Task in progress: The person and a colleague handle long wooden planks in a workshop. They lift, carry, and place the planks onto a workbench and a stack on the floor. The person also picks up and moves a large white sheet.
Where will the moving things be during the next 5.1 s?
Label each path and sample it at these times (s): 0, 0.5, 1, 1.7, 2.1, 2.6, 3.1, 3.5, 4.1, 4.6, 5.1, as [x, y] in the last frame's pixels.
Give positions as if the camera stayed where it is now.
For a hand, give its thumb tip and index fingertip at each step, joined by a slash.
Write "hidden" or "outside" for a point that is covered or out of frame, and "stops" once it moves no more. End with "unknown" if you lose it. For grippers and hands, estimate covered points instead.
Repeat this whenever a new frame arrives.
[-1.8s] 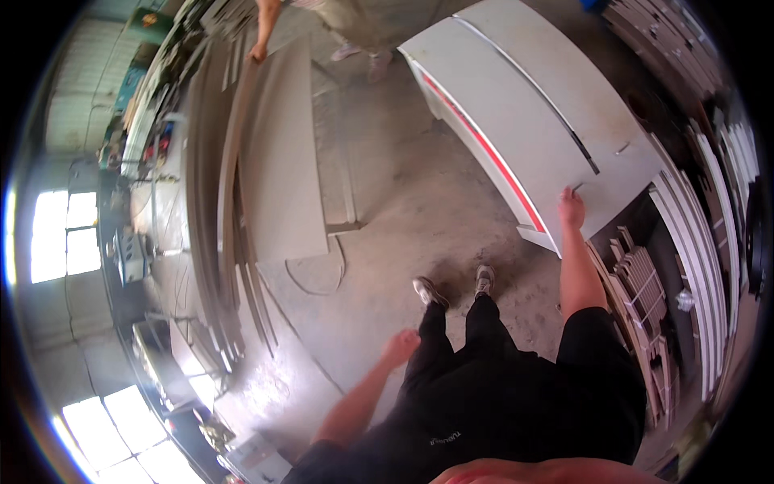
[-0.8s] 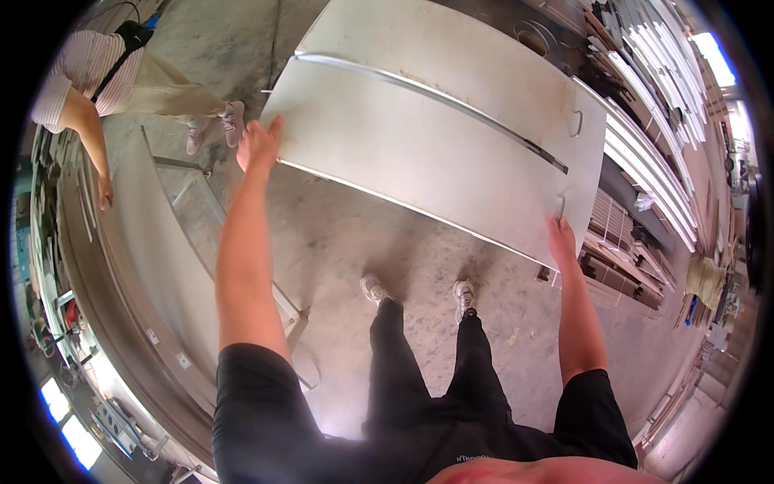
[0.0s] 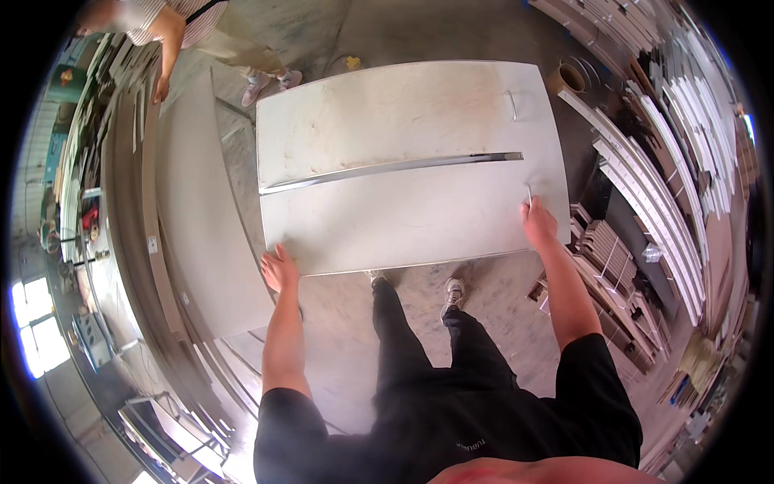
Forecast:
white strapping machine with red stripe: [409, 167] [380, 170] [371, 164] stops
bundle of long brown planks: hidden hidden [167, 319] [167, 319] [167, 319] [171, 331] [180, 342] [186, 351] [212, 355] [287, 432] outside
left hand: [280, 245]/[270, 256] [272, 284]/[267, 293] [387, 371]/[376, 366] [247, 385]/[241, 383] [206, 365]/[194, 361] [215, 373]/[206, 369] [222, 378]/[214, 372] [252, 402]/[248, 393] [292, 403]/[288, 389] [257, 369]/[284, 356] [367, 428]/[387, 432]
right hand: [525, 205]/[532, 205] [493, 176]/[500, 174] [493, 207]/[500, 190] [438, 391]/[444, 388] [366, 431]/[372, 428] [279, 403]/[284, 397] [272, 403]/[279, 396] [255, 399]/[260, 395] [289, 405]/[293, 397] outside/[410, 480] outside

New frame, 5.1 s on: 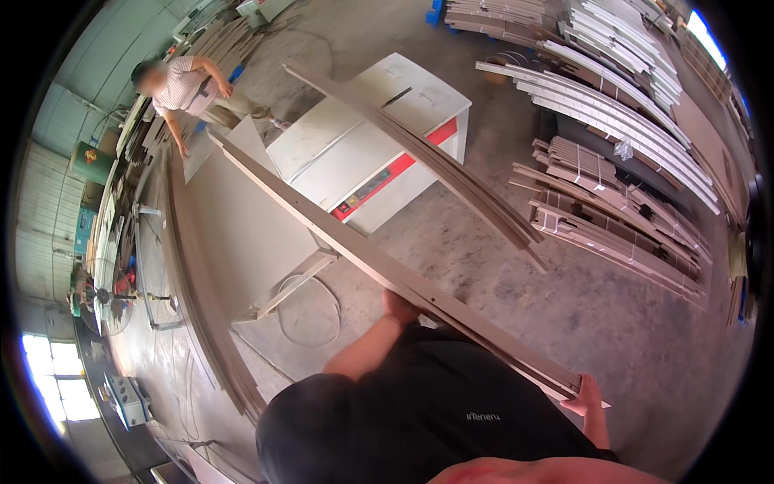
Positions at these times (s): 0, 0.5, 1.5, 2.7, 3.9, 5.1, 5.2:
bundle of long brown planks: [369, 258] [441, 166] [441, 152] [423, 150] [448, 135] stops
long narrow brown plank: hidden hidden hidden hidden [395, 185] [304, 259] [301, 260]
left hand: [392, 274]/[411, 271] [448, 177]/[463, 176] [451, 206]/[450, 212] [438, 305]/[436, 309] [447, 262]/[445, 260] [228, 383]/[220, 382] [225, 382]/[215, 381]
right hand: [563, 403]/[580, 376] [581, 356]/[602, 335] [552, 242]/[558, 235] [557, 255]/[560, 255] [528, 372]/[534, 362] [365, 383]/[373, 376] [358, 379]/[368, 371]

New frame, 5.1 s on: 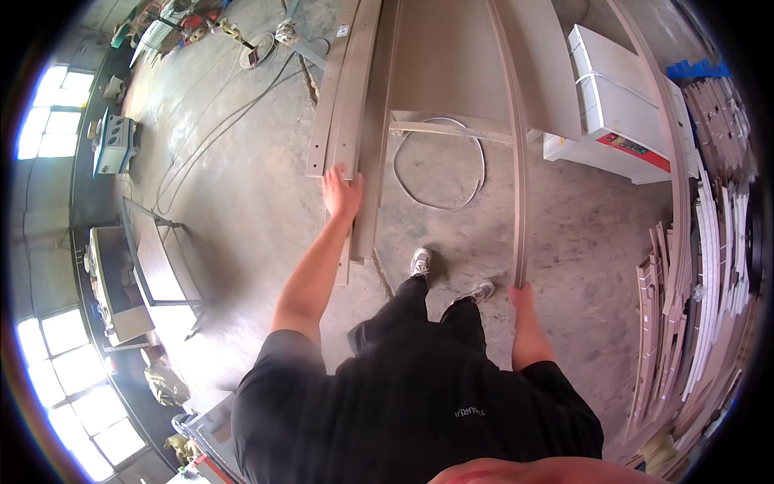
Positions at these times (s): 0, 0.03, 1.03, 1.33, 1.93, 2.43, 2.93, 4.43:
bundle of long brown planks: [668, 127] [668, 127] [668, 127] [668, 127] [668, 127] [668, 127] [668, 127] [680, 164]
long narrow brown plank: [518, 121] [512, 119] [675, 106] stops
long brown plank with drilled holes: [353, 85] [348, 85] [420, 87] [497, 157] [617, 294] [668, 241] [689, 186] hidden
left hand: [358, 181]/[342, 171] [351, 176]/[331, 164] [453, 282]/[439, 264] [474, 212]/[484, 217] [603, 296]/[597, 297] [648, 261]/[644, 259] [666, 251]/[659, 243] [680, 233]/[668, 226]
right hand: [510, 284]/[518, 282] [507, 277]/[517, 274] [430, 245]/[445, 235] [506, 350]/[523, 337] [548, 427]/[560, 425] [597, 390]/[605, 391] [667, 299]/[670, 297] [678, 266]/[687, 258]

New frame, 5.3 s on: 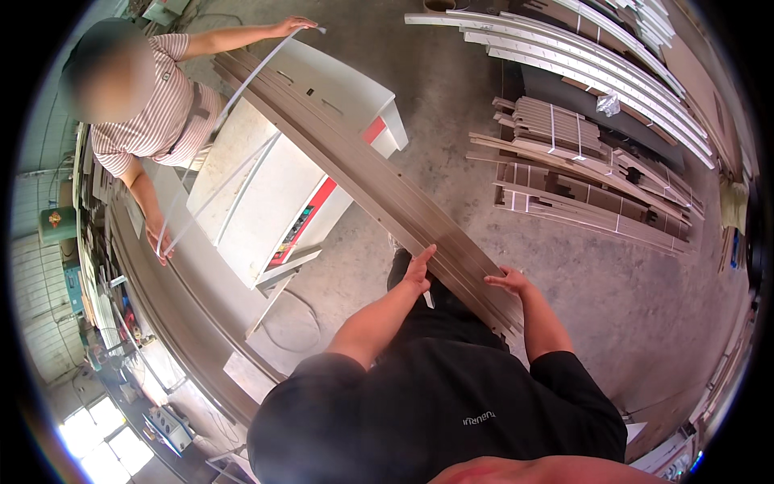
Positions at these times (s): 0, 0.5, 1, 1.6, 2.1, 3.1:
bundle of long brown planks: [373, 188] [376, 192] [383, 189] [384, 188] [390, 194] [428, 226]
left hand: [434, 247]/[434, 242] [446, 259]/[446, 252] [453, 252]/[451, 247] [452, 255]/[450, 251] [462, 260]/[461, 255] [459, 267]/[465, 266]
right hand: [486, 281]/[502, 269] [497, 290]/[505, 281] [505, 281]/[512, 275] [505, 285]/[513, 278] [513, 288]/[520, 280] [560, 311]/[560, 313]

